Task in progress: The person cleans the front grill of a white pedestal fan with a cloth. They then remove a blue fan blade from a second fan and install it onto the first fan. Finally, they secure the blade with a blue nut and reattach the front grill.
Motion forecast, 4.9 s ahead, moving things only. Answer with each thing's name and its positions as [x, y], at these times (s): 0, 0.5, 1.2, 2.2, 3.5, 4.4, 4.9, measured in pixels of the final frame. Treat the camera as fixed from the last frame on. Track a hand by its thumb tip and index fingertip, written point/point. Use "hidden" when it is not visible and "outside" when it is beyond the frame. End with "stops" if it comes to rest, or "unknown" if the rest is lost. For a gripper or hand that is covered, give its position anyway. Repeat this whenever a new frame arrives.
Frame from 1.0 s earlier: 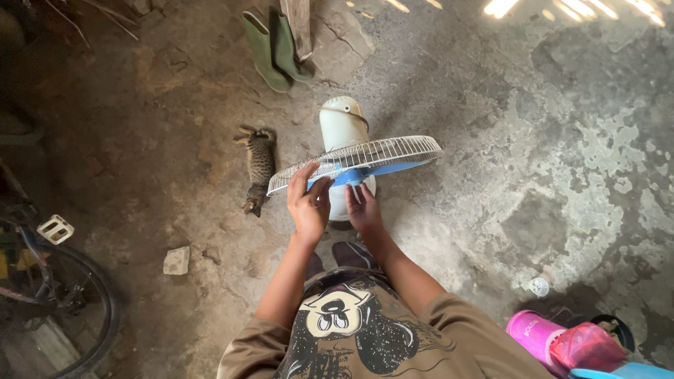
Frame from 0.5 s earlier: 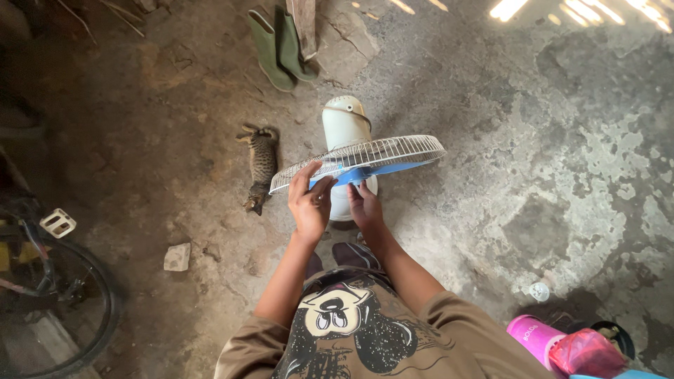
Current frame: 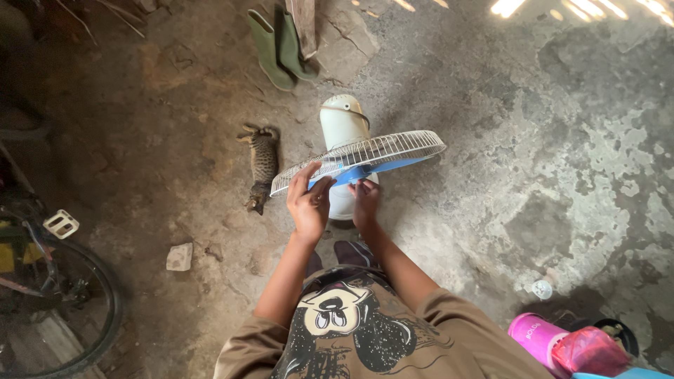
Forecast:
left hand: [332, 181]/[328, 176] [331, 180]/[327, 176] [334, 179]/[329, 175] [332, 177]/[326, 171] [310, 190]/[299, 180] [311, 261]/[308, 250] [317, 293]/[316, 282]
right hand: [358, 180]/[354, 179] [358, 182]/[355, 181] [362, 182]/[360, 180] [366, 196]/[361, 190] [397, 178]/[389, 169] [385, 260]/[382, 248] [392, 283]/[386, 270]

